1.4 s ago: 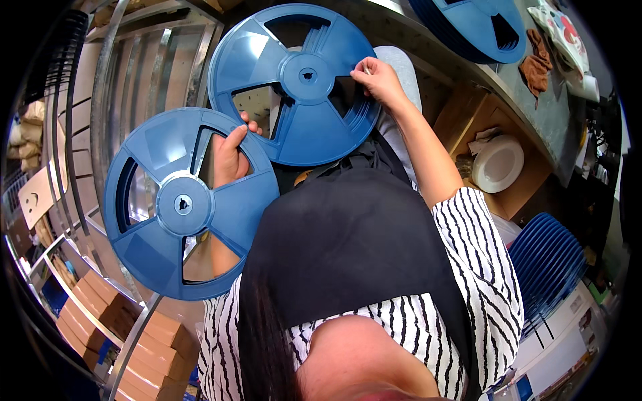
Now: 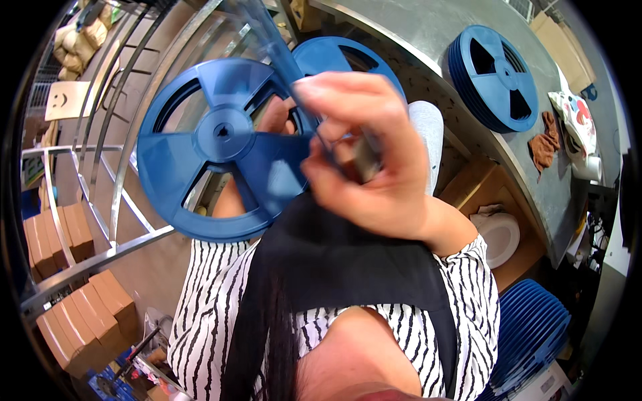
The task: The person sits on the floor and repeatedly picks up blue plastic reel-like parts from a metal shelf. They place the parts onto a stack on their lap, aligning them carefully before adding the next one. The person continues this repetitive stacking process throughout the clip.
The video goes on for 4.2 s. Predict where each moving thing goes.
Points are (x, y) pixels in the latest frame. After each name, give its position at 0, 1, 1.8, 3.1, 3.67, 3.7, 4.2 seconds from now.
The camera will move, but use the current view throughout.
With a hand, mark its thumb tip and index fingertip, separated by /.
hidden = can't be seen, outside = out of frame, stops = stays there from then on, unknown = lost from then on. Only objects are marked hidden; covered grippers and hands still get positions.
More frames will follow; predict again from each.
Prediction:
stack of blue plastic reels: (223, 132) (259, 150) (265, 157) (253, 151) (253, 150) (250, 150) (203, 157)
blue plastic reel: (286, 65) (275, 108) (284, 117) (267, 109) (269, 109) (265, 112) (202, 155)
small metal trimming knife: (365, 155) hidden hidden (304, 156) (305, 158) (302, 159) (399, 113)
left hand: (304, 95)/(310, 94) (329, 87)/(329, 89) (329, 91)/(330, 91) (324, 92)/(325, 91) (327, 90)/(327, 92) (327, 88)/(327, 92) (280, 124)/(284, 118)
right hand: (319, 158)/(320, 88) (303, 169)/(303, 168) (310, 189)/(310, 187) (284, 170)/(292, 163) (283, 172)/(291, 166) (282, 171)/(290, 166) (384, 115)/(386, 115)

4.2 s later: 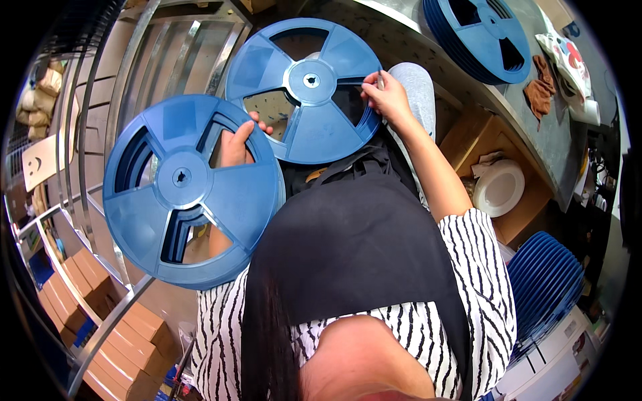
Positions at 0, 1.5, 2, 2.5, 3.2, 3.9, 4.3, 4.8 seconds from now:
stack of blue plastic reels: (183, 182) (185, 189) (186, 164) (220, 114) (246, 128) (243, 129) (242, 131) (238, 133)
blue plastic reel: (182, 177) (184, 184) (183, 159) (224, 105) hidden hidden hidden hidden
blue plastic reel: (311, 81) (305, 74) (338, 46) (216, 95) (243, 102) stops
small metal trimming knife: (380, 80) (402, 83) (475, 67) (410, 90) (281, 153) (307, 137) (300, 137) (299, 143)
left hand: (252, 123)/(255, 114) (251, 123)/(254, 115) (261, 106)/(264, 102) (292, 73)/(289, 68) (303, 75)/(301, 71) (299, 73)/(297, 70) stops
right hand: (364, 86)/(366, 85) (383, 81)/(393, 65) (446, 58)/(453, 33) (318, 218)/(281, 149) (305, 148)/(293, 145) (287, 157)/(293, 141) (283, 162)/(293, 154) (281, 163)/(290, 157)

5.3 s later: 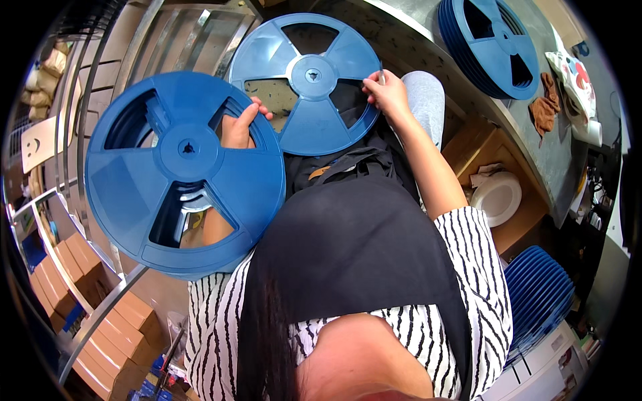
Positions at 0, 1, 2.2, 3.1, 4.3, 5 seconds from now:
stack of blue plastic reels: (188, 155) (189, 162) (189, 166) (260, 109) (250, 118) (246, 117)
blue plastic reel: (313, 76) (313, 76) (305, 73) (274, 92) (262, 96) (262, 96)
small metal trimming knife: (381, 78) (366, 77) (418, 75) (320, 140) (329, 133) (325, 133)
left hand: (256, 104)/(258, 101) (255, 110)/(256, 107) (255, 107)/(251, 92) (325, 64)/(313, 41) (304, 61)/(294, 41) (307, 61)/(296, 41)
right hand: (366, 81)/(369, 83) (353, 79)/(356, 84) (400, 72)/(400, 70) (342, 140)/(338, 132) (310, 156)/(318, 152) (308, 157)/(316, 153)

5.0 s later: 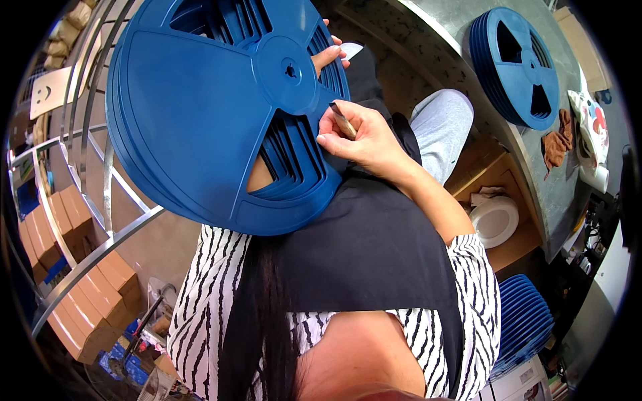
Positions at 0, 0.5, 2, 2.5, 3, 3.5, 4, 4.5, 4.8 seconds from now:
stack of blue plastic reels: (265, 92) (262, 94) (334, 80) (317, 62) (76, 73) hidden hidden (82, 13) hidden
blue plastic reel: (288, 71) (285, 74) (346, 93) (323, 65) (102, 40) (76, 19) hidden hidden hidden
small metal trimming knife: (342, 120) (343, 118) hidden (417, 58) (392, 70) (391, 93) (400, 101) (397, 103) (407, 111)
left hand: (336, 48)/(328, 27) (332, 48)/(323, 26) (229, 68)/(265, 71) (231, 59)/(269, 30) unknown
right hand: (321, 141)/(329, 138) (321, 134)/(330, 133) (420, 62)/(397, 50) (425, 28)/(411, 25) (397, 43)/(385, 42) (390, 65)/(380, 67) (400, 75)/(392, 78) (394, 78)/(388, 83) (407, 87)/(401, 91)

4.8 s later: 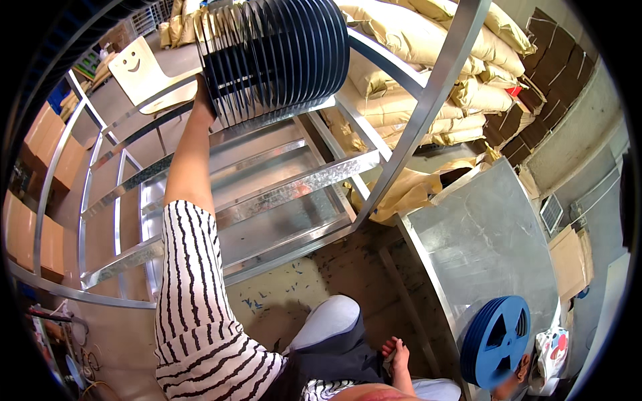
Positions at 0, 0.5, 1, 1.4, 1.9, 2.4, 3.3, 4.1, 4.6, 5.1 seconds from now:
stack of blue plastic reels: (227, 66) (227, 65) (251, 86) stops
stack of blue plastic reels: (502, 342) (502, 342) (502, 342) (502, 342) (495, 324) (473, 349) (391, 370) (396, 378) (394, 371) (392, 360)
blue plastic reel: hidden hidden hidden (509, 336) (500, 322) (475, 349) (392, 368) (394, 373) (392, 365) (398, 356)
small metal trimming knife: (390, 356) (388, 354) (399, 355) (487, 400) (506, 364) (481, 394) (424, 384) (417, 378) (429, 382) (431, 391)
left hand: (198, 72)/(221, 71) (199, 72)/(220, 67) (185, 64)/(186, 64) (452, 255)/(456, 230) (483, 300)/(478, 291) (447, 330)/(453, 301) (337, 365)/(329, 327) (342, 370)/(335, 333) (342, 357)/(337, 322) (345, 342)/(344, 314)
right hand: (400, 339)/(393, 338) (398, 337)/(390, 336) (400, 339)/(393, 334) (489, 389)/(491, 384) (510, 359)/(511, 353) (489, 385)/(496, 374) (422, 382)/(431, 374) (408, 375)/(408, 376) (419, 377)/(419, 378) (427, 386)/(440, 374)

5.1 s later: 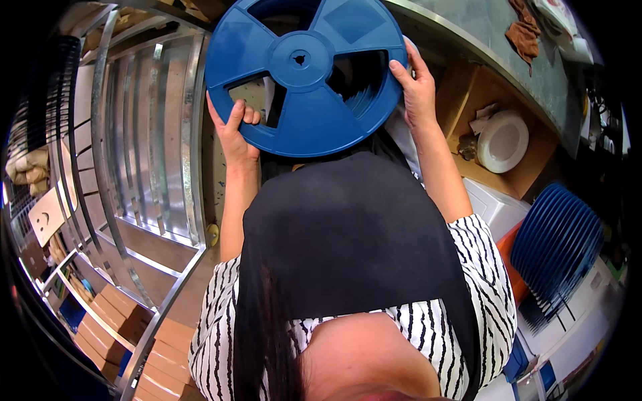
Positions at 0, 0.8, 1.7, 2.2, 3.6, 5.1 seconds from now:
blue plastic reel: (300, 59) (271, 52) (212, 140) (222, 135) (221, 133) (180, 197)
small metal trimming knife: (411, 66) (445, 60) hidden hidden (262, 171) (381, 58)
left hand: (242, 104)/(217, 88) (250, 93)/(232, 72) (264, 73)/(257, 67) (266, 71)/(260, 68) (264, 72)/(260, 67) (239, 108)/(226, 91)
right hand: (393, 62)/(400, 42) (391, 63)/outside (245, 192)/(226, 193) (255, 202)/(245, 198) (254, 193)/(257, 182) (363, 61)/(370, 62)

